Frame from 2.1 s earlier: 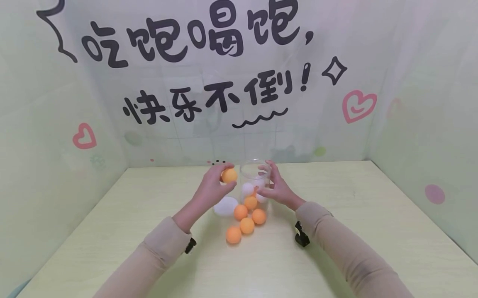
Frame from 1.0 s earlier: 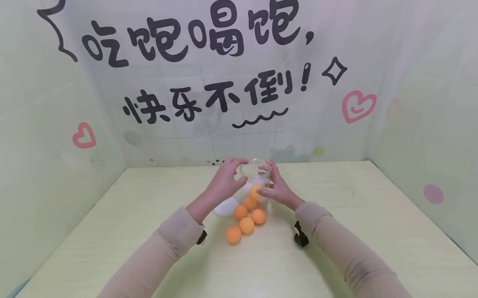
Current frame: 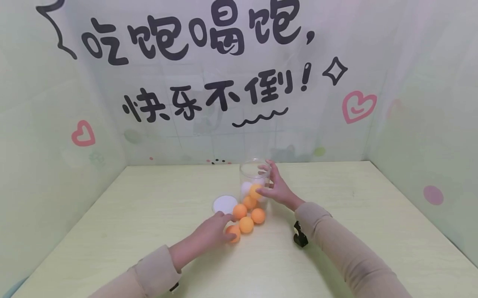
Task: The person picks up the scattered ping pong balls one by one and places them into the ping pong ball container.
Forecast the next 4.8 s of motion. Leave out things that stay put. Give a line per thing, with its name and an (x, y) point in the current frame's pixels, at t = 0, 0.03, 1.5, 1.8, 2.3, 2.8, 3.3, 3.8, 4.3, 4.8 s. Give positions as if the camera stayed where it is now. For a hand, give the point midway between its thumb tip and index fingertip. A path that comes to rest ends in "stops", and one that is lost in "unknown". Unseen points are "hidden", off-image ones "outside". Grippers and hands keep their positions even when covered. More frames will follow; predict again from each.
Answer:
orange ping pong ball: (233, 234) (233, 234) (223, 200) (229, 182) (240, 167) (247, 161) (250, 162) (247, 181) stops
left hand: (229, 229) (229, 230) (223, 200) (227, 180) (238, 165) (245, 160) (247, 162) (245, 160) (240, 164) (234, 186)

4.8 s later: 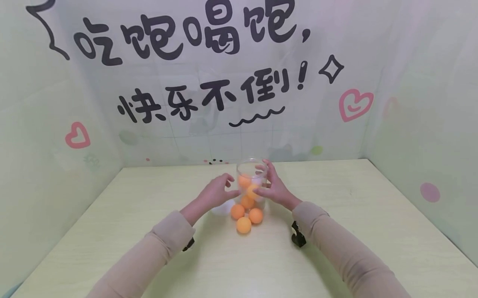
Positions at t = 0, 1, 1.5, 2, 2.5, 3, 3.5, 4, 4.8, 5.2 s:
orange ping pong ball: (237, 212) (239, 212) (236, 208) (230, 197) (226, 182) (230, 157) (246, 164) (259, 178) stops
left hand: (231, 186) (234, 212) (233, 209) (227, 197) (222, 179) (228, 156) (242, 163) (245, 164) (238, 206) (239, 225)

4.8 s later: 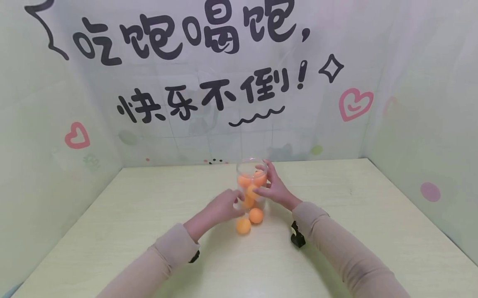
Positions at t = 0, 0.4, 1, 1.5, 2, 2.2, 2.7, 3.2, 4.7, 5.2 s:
light orange ping pong ball: (243, 225) (243, 226) (242, 223) (236, 200) (238, 177) (239, 170) (244, 165) (251, 173) stops
orange ping pong ball: (255, 215) (255, 215) (255, 215) (255, 215) (255, 215) (255, 215) (255, 215) (255, 215) (246, 217) (238, 207)
left hand: (238, 206) (239, 225) (239, 223) (235, 200) (235, 175) (235, 168) (242, 161) (238, 163) (242, 216) (235, 206)

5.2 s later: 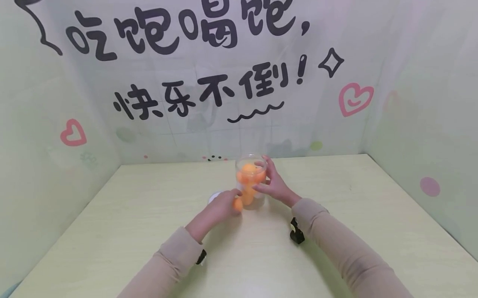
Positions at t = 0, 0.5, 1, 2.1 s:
orange ping pong ball: (237, 204) (229, 190) (228, 176) hidden
left hand: (234, 203) (227, 186) (226, 171) unknown

